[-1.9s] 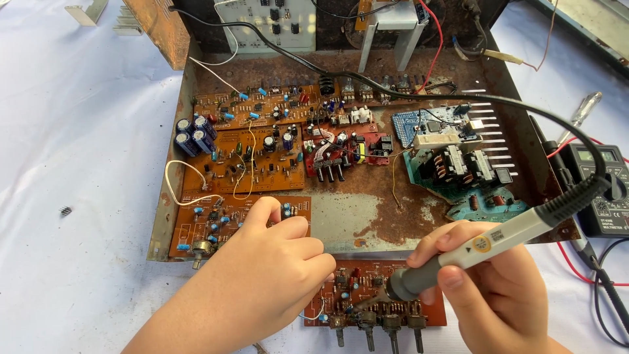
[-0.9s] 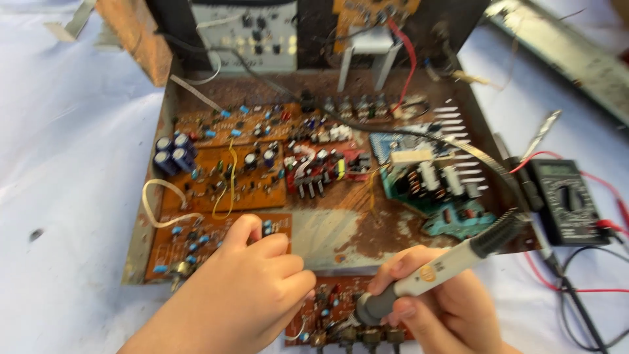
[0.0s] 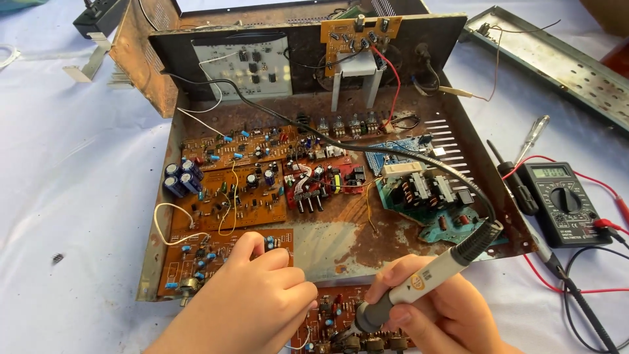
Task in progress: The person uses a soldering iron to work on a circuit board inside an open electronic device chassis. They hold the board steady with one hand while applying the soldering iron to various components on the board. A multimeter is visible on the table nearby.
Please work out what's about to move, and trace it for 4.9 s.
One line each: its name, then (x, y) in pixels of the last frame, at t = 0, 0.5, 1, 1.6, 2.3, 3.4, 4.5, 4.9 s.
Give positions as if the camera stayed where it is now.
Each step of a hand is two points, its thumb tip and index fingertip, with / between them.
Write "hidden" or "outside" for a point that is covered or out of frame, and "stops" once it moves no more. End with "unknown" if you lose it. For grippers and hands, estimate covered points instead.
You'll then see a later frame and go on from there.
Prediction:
grey and white soldering iron: (415, 286) (411, 284) (434, 261) (426, 261) (416, 269) (422, 275) (431, 264) (429, 267)
right hand: (398, 311)/(389, 281) (398, 305)/(390, 279) (429, 274)/(415, 254) (419, 280)/(403, 258) (409, 283)/(397, 268) (413, 294)/(397, 271) (423, 284)/(412, 266) (417, 288)/(408, 272)

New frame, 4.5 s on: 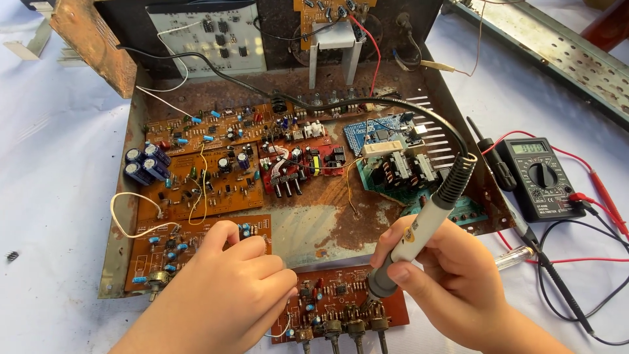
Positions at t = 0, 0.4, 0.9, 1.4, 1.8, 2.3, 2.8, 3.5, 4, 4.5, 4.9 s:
grey and white soldering iron: (409, 246) (407, 249) (405, 250) (407, 250) (417, 244) (417, 245) (415, 243) (403, 244) (401, 247) (421, 240) (398, 250)
left hand: (293, 284)/(264, 302) (293, 283)/(264, 303) (294, 287)/(266, 302) (289, 283)/(264, 304) (289, 281)/(262, 304) (283, 281)/(261, 305) (290, 281)/(262, 304) (293, 283)/(263, 305) (346, 351)/(275, 293) (352, 347)/(289, 261) (299, 278)/(297, 273)
right hand: (401, 266)/(390, 248) (394, 271)/(385, 254) (393, 271)/(384, 255) (395, 267)/(386, 250) (405, 264)/(395, 246) (400, 263)/(393, 246) (399, 262)/(392, 246) (394, 258)/(382, 251) (391, 262)/(378, 257) (411, 258)/(401, 238) (384, 270)/(376, 249)

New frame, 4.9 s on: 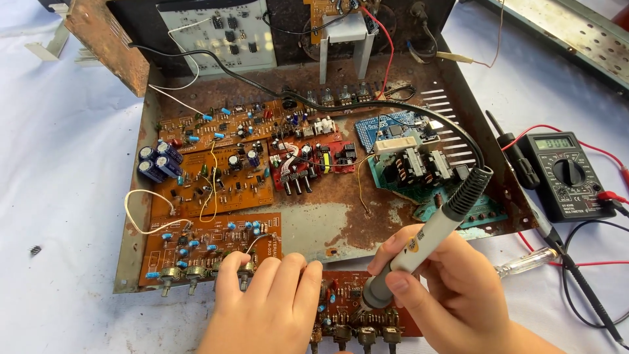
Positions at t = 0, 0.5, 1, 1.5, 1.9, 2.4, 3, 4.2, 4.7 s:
grey and white soldering iron: (414, 254) (417, 243) (410, 251) (411, 257) (415, 267) (412, 274) (411, 275) (404, 260) (404, 259)
right hand: (399, 274)/(391, 252) (403, 264)/(395, 240) (392, 270)/(387, 246) (394, 283)/(387, 254) (398, 292)/(390, 263) (392, 299)/(385, 267) (390, 302)/(384, 267) (384, 285)/(381, 259) (384, 284)/(380, 257)

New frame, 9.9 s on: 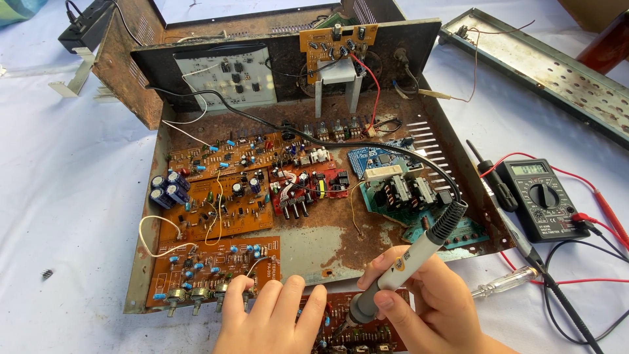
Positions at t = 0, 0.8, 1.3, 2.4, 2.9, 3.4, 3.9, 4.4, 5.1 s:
grey and white soldering iron: (397, 273) (405, 271) (408, 273) (409, 283) (411, 282) (401, 295) (401, 287) (415, 265) (417, 252)
right hand: (383, 294)/(378, 269) (396, 290)/(386, 265) (398, 294)/(388, 267) (394, 306)/(385, 275) (395, 307)/(388, 273) (386, 321)/(378, 286) (389, 308)/(381, 277) (404, 279)/(394, 255) (410, 261)/(400, 244)

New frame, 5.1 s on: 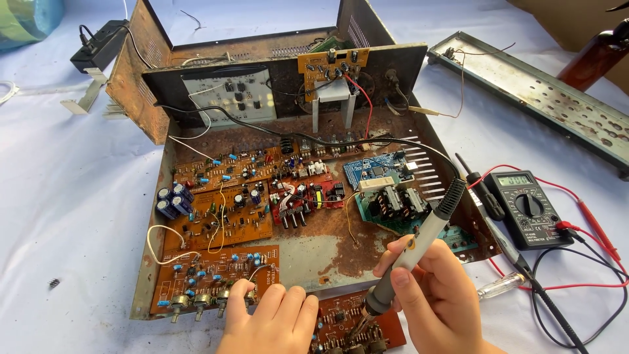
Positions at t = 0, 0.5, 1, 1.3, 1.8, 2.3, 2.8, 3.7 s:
grey and white soldering iron: (407, 260) (412, 238) (412, 234) (399, 246) (359, 292) (350, 319) (305, 332) (427, 234)
reddish-brown circuit board with four knobs: (339, 325) (343, 326) (343, 327) (342, 328) (334, 337) stops
left hand: (306, 310)/(305, 307) (309, 314)/(304, 311) outside/(300, 323) (344, 337)/(305, 319) (322, 321)/(329, 297) (346, 319)/(355, 313) (298, 287)/(315, 293) (363, 225)/(361, 221)
right hand: (400, 268)/(391, 252) (412, 240)/(399, 225) (410, 232)/(397, 217) (394, 248)/(379, 229) (357, 296)/(337, 282) (343, 327)/(360, 301) (358, 334)/(341, 319) (443, 312)/(401, 246)

